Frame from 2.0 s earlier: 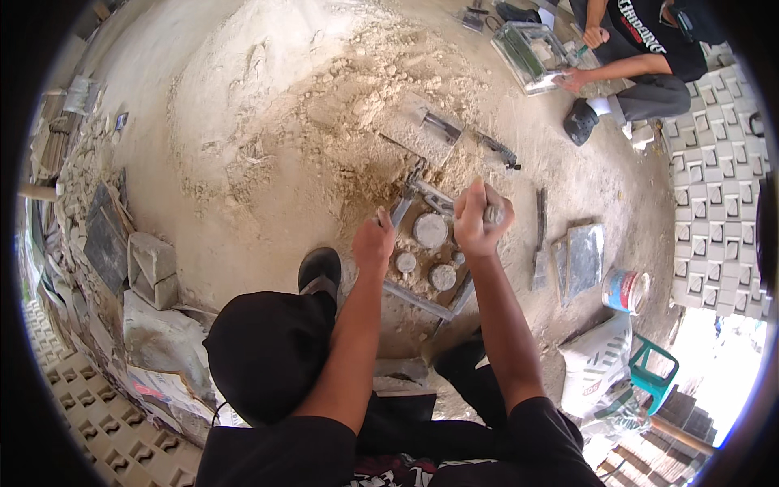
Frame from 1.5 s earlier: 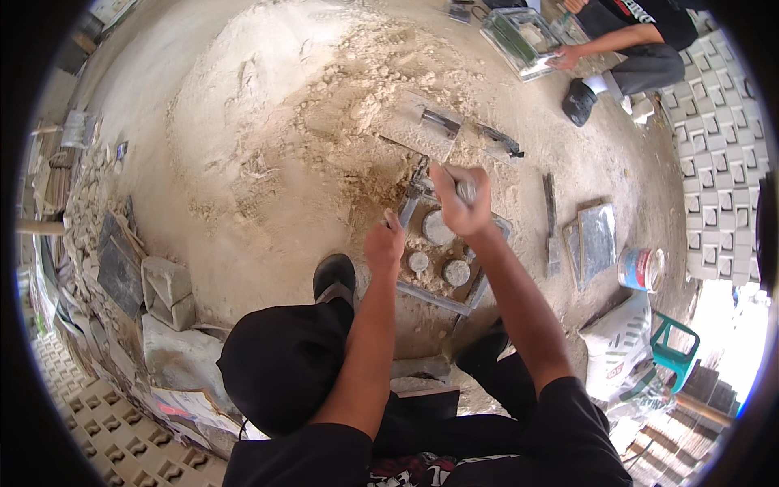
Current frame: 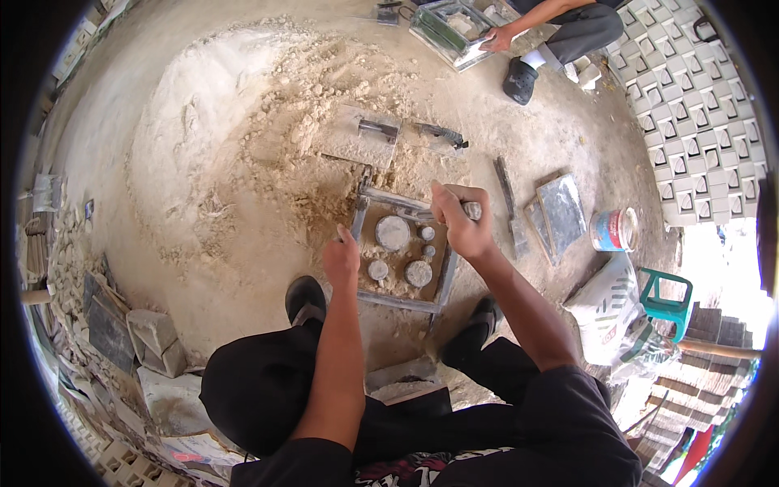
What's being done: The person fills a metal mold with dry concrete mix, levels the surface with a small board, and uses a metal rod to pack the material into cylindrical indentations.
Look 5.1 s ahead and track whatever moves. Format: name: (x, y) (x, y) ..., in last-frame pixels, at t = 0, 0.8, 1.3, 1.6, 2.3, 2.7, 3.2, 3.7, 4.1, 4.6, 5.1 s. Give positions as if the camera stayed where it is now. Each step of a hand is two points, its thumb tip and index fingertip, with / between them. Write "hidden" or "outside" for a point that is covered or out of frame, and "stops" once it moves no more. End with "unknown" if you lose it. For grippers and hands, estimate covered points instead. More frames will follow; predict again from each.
metal tamping rod: (458, 211) (491, 224) (469, 217) (434, 207) (396, 209) (421, 205) (409, 214) (408, 250) (399, 264) stops
left hand: (343, 226)/(347, 245) (343, 226)/(346, 244) (344, 227)/(346, 248) (347, 225)/(347, 245) (345, 224)/(347, 244) (346, 226)/(349, 246) (307, 149)/(313, 167) (354, 162)/(318, 155) (380, 221)/(347, 186) (396, 226)/(366, 187) (373, 209)/(347, 171)
right hand: (433, 193)/(440, 221) (476, 201)/(476, 213) (455, 191)/(463, 219) (422, 186)/(427, 205) (374, 203)/(394, 217) (414, 180)/(420, 216) (382, 210)/(386, 216) (382, 246)/(400, 253) (376, 265)/(388, 274) (376, 269)/(381, 283) (376, 263)/(383, 279)

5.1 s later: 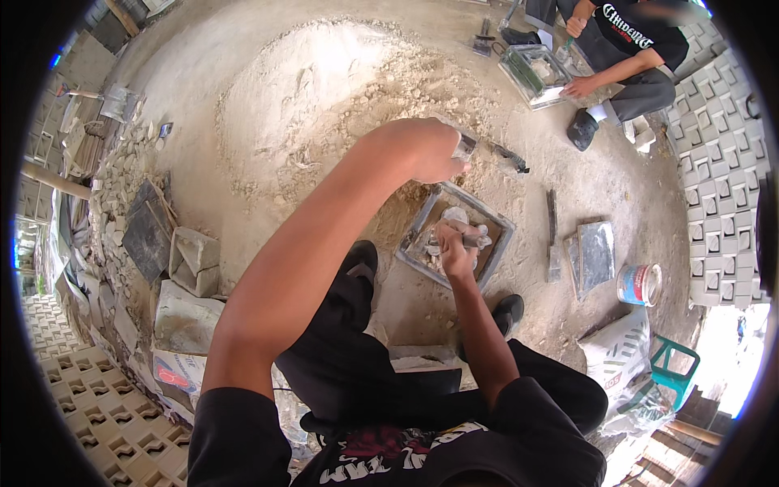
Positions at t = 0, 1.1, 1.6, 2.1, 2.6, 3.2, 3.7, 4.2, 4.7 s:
metal tamping rod: (460, 240) (460, 225) (468, 216) (477, 198) (477, 186) (471, 187) (470, 213) (464, 235) (454, 251)
left hand: (467, 169)/(450, 145) (469, 179)/(452, 157) (452, 165)/(436, 156) (457, 168)/(449, 154) (460, 178)/(447, 166) (459, 173)/(444, 157) (456, 173)/(442, 154) (457, 171)/(439, 153) (471, 175)/(450, 160)
right hand: (443, 230)/(444, 245) (449, 217)/(448, 232) (460, 202)/(462, 219) (472, 185)/(470, 199) (472, 171)/(469, 183) (453, 167)/(450, 177) (445, 187)/(447, 208) (446, 210)/(448, 231) (443, 225)/(447, 248)

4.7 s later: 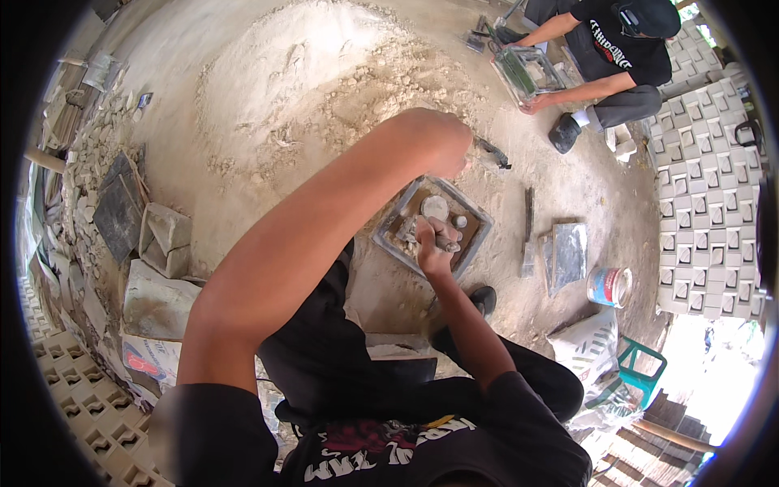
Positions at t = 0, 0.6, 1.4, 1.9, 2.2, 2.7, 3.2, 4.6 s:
metal tamping rod: (436, 241) (442, 229) (449, 241) (444, 240) (439, 237) (441, 221) (451, 209) (474, 190)
left hand: (462, 167)/(441, 150) (442, 141)/(444, 136) (451, 138)/(438, 120) (453, 145)/(440, 120) (449, 143)/(436, 119) (461, 150)/(446, 127) (456, 152)/(443, 129) (454, 161)/(445, 138)
right hand: (426, 215)/(428, 238) (425, 211)/(424, 234) (436, 216)/(436, 240) (438, 218)/(433, 241) (442, 217)/(437, 237) (442, 200)/(440, 221) (457, 191)/(454, 210) (477, 167)/(474, 183)

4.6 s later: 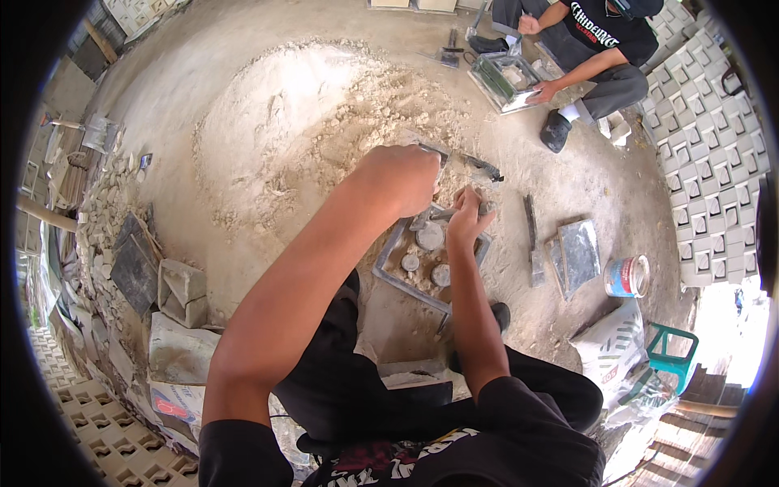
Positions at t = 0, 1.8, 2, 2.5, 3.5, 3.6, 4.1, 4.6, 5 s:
metal tamping rod: (464, 209) (427, 246) (416, 257) (398, 263) (431, 287) (442, 291) (458, 297) (467, 303) (488, 300)
left hand: (428, 188)/(418, 166) (446, 191)/(435, 168) (444, 194)/(434, 171) (448, 196)/(436, 171) (438, 193)/(427, 162) (441, 193)/(431, 162) (450, 218)/(440, 190) (450, 226)/(446, 201) (457, 231)/(452, 205)
right hand: (463, 185)/(462, 203) (402, 242)/(405, 237) (389, 262)/(392, 262) (375, 268)/(383, 267) (411, 295)/(414, 288) (419, 296)/(422, 289) (436, 309)/(446, 305) (448, 311)/(460, 308) (473, 303)/(483, 306)

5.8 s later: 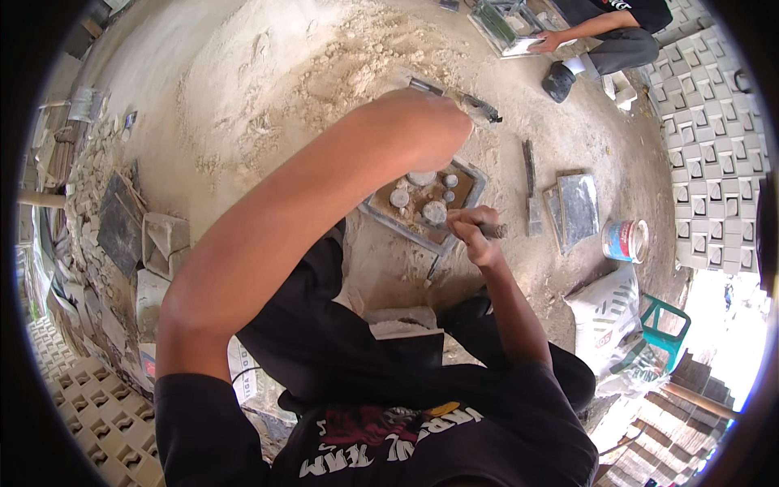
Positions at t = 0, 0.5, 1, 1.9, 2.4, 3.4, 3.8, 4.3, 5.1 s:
metal tamping rod: (477, 228) (451, 225) (441, 212) (392, 190) (427, 199) (466, 229) (463, 228) (464, 231) (464, 236)
left hand: (427, 142)/(435, 134) (428, 144)/(441, 137) (424, 135)/(436, 128) (421, 121)/(434, 115) (426, 120)/(444, 110) (420, 139)/(446, 127) (426, 137)/(437, 129) (430, 147)/(442, 139) (427, 133)/(428, 122)
right hand: (453, 223)/(457, 230) (424, 216)/(438, 226) (414, 203)/(424, 213) (371, 195)/(383, 205) (408, 207)/(420, 217) (443, 229)/(446, 237) (445, 225)/(452, 235) (442, 227)/(452, 238) (449, 234)/(460, 242)

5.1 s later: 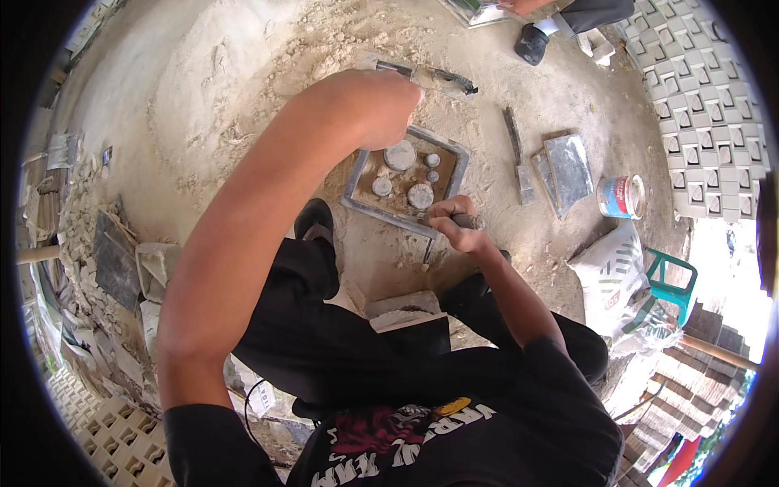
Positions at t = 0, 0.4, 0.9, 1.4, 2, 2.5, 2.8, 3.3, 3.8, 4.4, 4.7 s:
metal tamping rod: (454, 220) (471, 223) (477, 219) (456, 202) (434, 208) (411, 184) (394, 185) (382, 174) (374, 175) (390, 189) (395, 187)
left hand: (397, 120)/(397, 108) (407, 140)/(409, 123) (420, 147)/(421, 128) (418, 155)/(417, 139) (439, 151)/(408, 132) (410, 111)/(379, 98) (396, 114)/(380, 92) (380, 106)/(369, 87) outside/(366, 6) outside outside
right hand: (438, 221)/(451, 227) (452, 221)/(462, 230) (454, 216)/(461, 227) (433, 204)/(446, 217) (418, 199)/(427, 212) (392, 178)/(403, 191) (377, 185)/(389, 196) (365, 180)/(376, 193) (356, 178)/(370, 189) (354, 187)/(366, 200) (367, 181)/(382, 194)

